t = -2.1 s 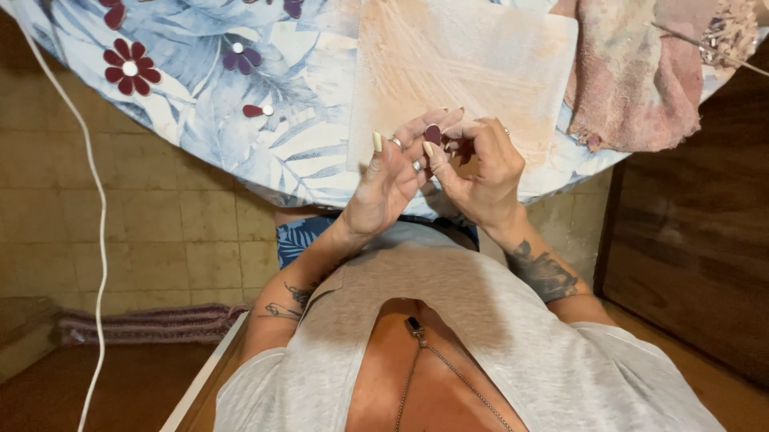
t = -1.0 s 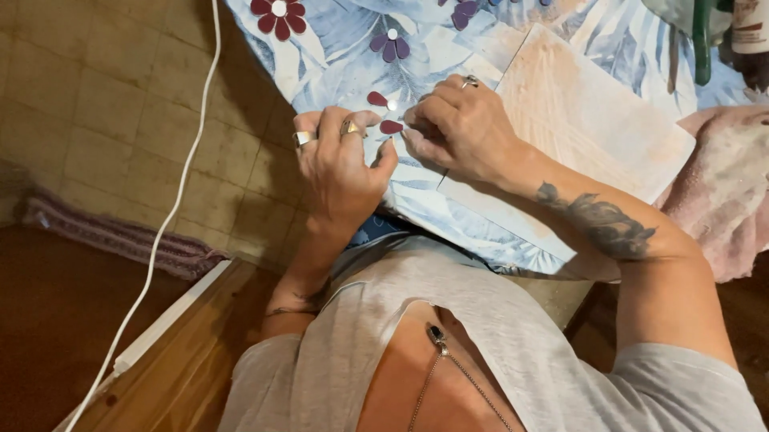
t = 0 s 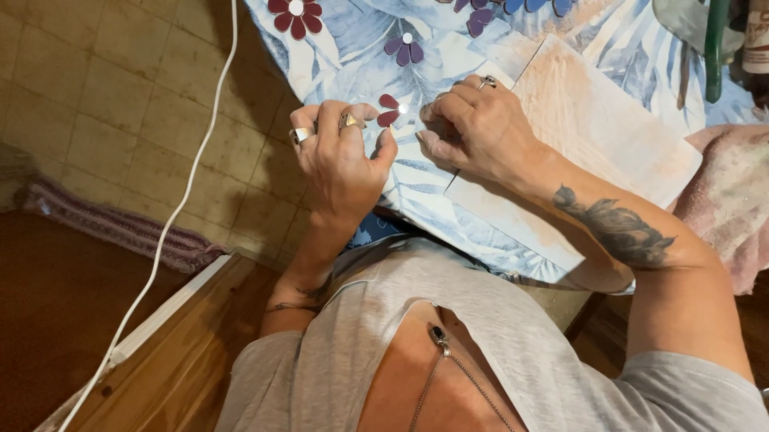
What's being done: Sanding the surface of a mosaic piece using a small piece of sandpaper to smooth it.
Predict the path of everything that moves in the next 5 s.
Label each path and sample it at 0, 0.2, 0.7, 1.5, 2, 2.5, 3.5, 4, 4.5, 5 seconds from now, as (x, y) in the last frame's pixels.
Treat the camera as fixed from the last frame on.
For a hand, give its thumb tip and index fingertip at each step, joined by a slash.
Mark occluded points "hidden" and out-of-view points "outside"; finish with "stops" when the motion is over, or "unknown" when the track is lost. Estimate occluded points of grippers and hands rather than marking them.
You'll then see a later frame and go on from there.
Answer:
dark red petal-shaped mosaic piece: hidden hidden hidden (471, 74) (581, 174) hidden hidden hidden hidden hidden
left hand: (384, 126)/(370, 122) (384, 126)/(371, 120) (383, 111)/(363, 94) (467, 133)/(435, 77) (578, 181)/(585, 166) (548, 249)/(567, 225) (528, 282)/(559, 233) (527, 294)/(560, 232) (521, 285)/(561, 226) (520, 292)/(562, 227)
right hand: (422, 132)/(434, 115) (421, 131)/(434, 116) (426, 70)/(434, 63) (472, 75)/(489, 62) (589, 183)/(586, 163) (600, 189)/(606, 202) (574, 203)/(582, 216) (589, 218)/(585, 223) (556, 81)/(568, 95) (596, 189)/(596, 196)

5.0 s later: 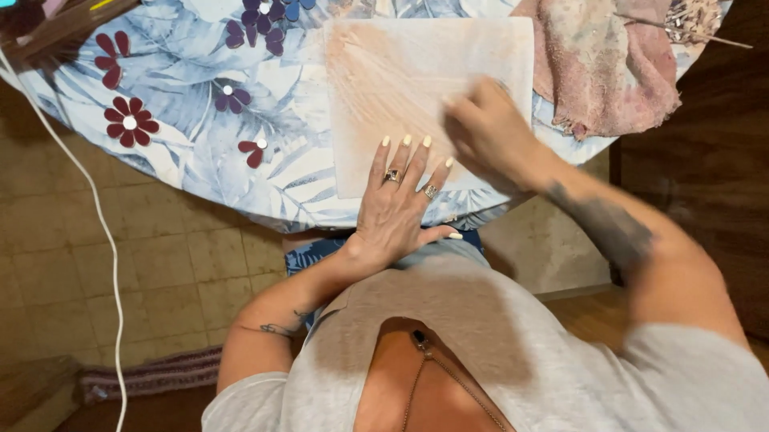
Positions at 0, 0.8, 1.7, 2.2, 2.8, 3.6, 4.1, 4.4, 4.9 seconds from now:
dark red petal-shaped mosaic piece: hidden hidden (484, 145) (470, 154) (469, 161) (461, 160) (457, 159) hidden hidden
left hand: (460, 235)/(449, 159) (455, 234)/(452, 163) (455, 170)/(455, 134) (476, 172)/(474, 146) (460, 172)/(468, 153) (456, 169)/(450, 147) (455, 173)/(449, 150) (454, 202)/(436, 154) (448, 207)/(435, 155)
right hand: (456, 111)/(458, 117) (411, 108)/(419, 93) (489, 142)/(493, 126) (478, 153)/(485, 134) (473, 158)/(481, 141) (460, 156)/(464, 141) (455, 163)/(461, 142) (497, 153)/(504, 156) (382, 65)/(387, 70)

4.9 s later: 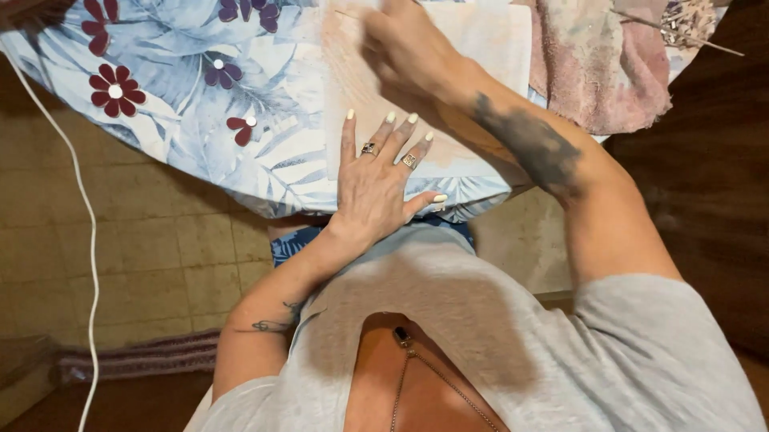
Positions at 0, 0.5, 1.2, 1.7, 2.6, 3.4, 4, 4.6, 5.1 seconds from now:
dark red petal-shaped mosaic piece: hidden hidden (457, 85) (433, 120) (454, 128) hidden hidden hidden hidden
left hand: (438, 194)/(428, 140) (439, 200)/(426, 140) (448, 145)/(425, 86) (444, 122)/(438, 94) (436, 169)/(415, 128) (431, 197)/(419, 136) stops
right hand: (379, 47)/(383, 52) (401, 79)/(409, 85) (462, 87)/(450, 71) (440, 114)/(441, 105) (456, 136)/(470, 136) (476, 137)/(488, 138) (453, 119)/(463, 119) (380, 64)/(387, 59) (382, 50)/(382, 56)

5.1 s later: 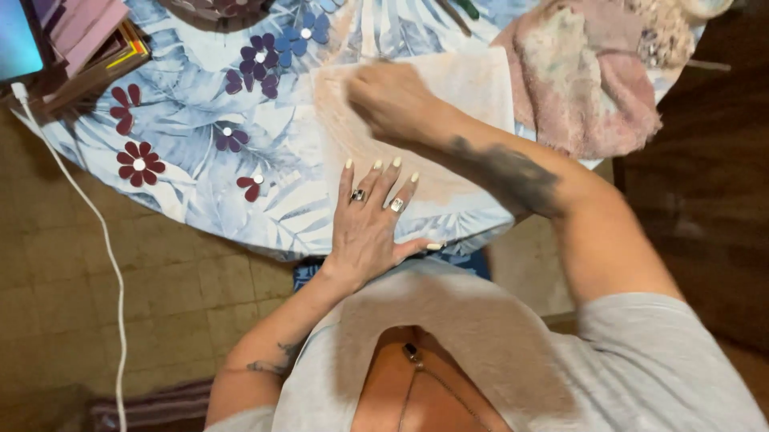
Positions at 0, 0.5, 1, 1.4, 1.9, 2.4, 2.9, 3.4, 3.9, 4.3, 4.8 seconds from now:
dark red petal-shaped mosaic piece: hidden hidden hidden (432, 150) (423, 160) (429, 164) hidden hidden hidden (415, 152) (417, 160)
left hand: (432, 236)/(412, 176) (434, 242)/(413, 177) (435, 241)/(412, 177) (424, 197)/(410, 141) (426, 177)/(425, 142) (415, 194)/(407, 171) (407, 227)/(399, 187) (415, 240)/(399, 189) (412, 244)/(396, 188) (406, 171)/(395, 165) (417, 173)/(408, 155)
right hand: (373, 100)/(374, 105) (452, 161)/(457, 161) (453, 158)/(459, 155) (435, 142)/(435, 160) (421, 156)/(426, 174) (427, 169)/(434, 175) (346, 112)/(364, 117) (459, 173)/(461, 170) (436, 164)/(437, 158) (424, 156)/(436, 162) (423, 162)/(435, 169)

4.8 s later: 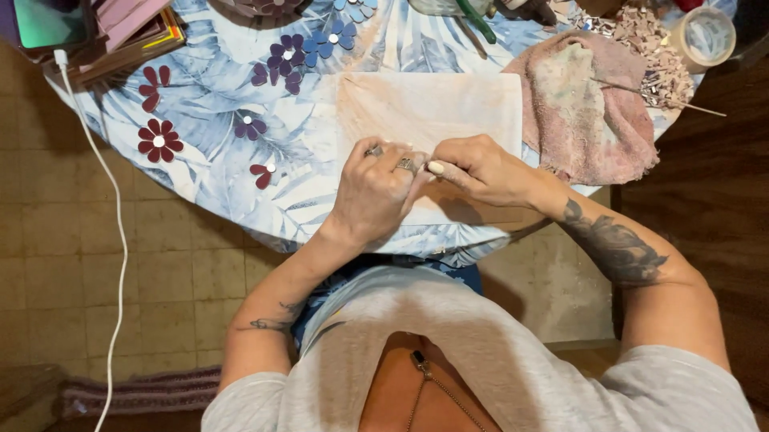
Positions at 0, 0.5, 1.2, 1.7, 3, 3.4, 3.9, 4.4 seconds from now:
left hand: (428, 177)/(421, 160) (414, 234)/(408, 184) (419, 241)/(409, 185) (418, 234)/(405, 183) (421, 222)/(410, 174) (424, 229)/(410, 173) (427, 234)/(410, 178) (420, 174)/(427, 149)
right hand: (435, 167)/(445, 176) (377, 119)/(389, 125) (377, 120)/(388, 122) (476, 152)/(483, 163) (363, 89)/(382, 99) (448, 170)/(461, 175) (492, 175)/(500, 171) (430, 163)/(423, 176)

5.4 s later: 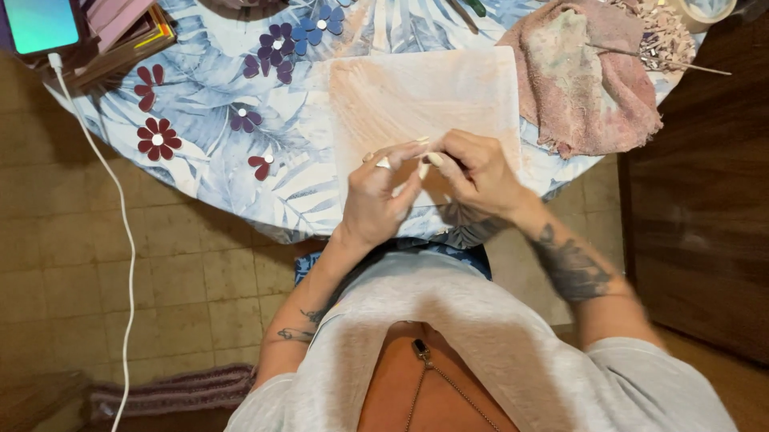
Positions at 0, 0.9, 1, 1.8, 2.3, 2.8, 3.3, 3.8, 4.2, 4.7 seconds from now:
left hand: (421, 170)/(422, 151) (422, 208)/(405, 162) (422, 208)/(405, 163) (422, 210)/(405, 162) (424, 214)/(405, 162) (422, 166)/(420, 148) (423, 196)/(410, 157) (424, 205)/(409, 157) stops
right hand: (429, 155)/(431, 160) (467, 141)/(473, 139) (491, 118)/(500, 119) (428, 152)/(436, 151) (486, 166)/(488, 158) (426, 149)/(433, 160) (478, 159)/(484, 156) (418, 132)/(433, 136) (388, 115)/(402, 113) (501, 140)/(504, 142)

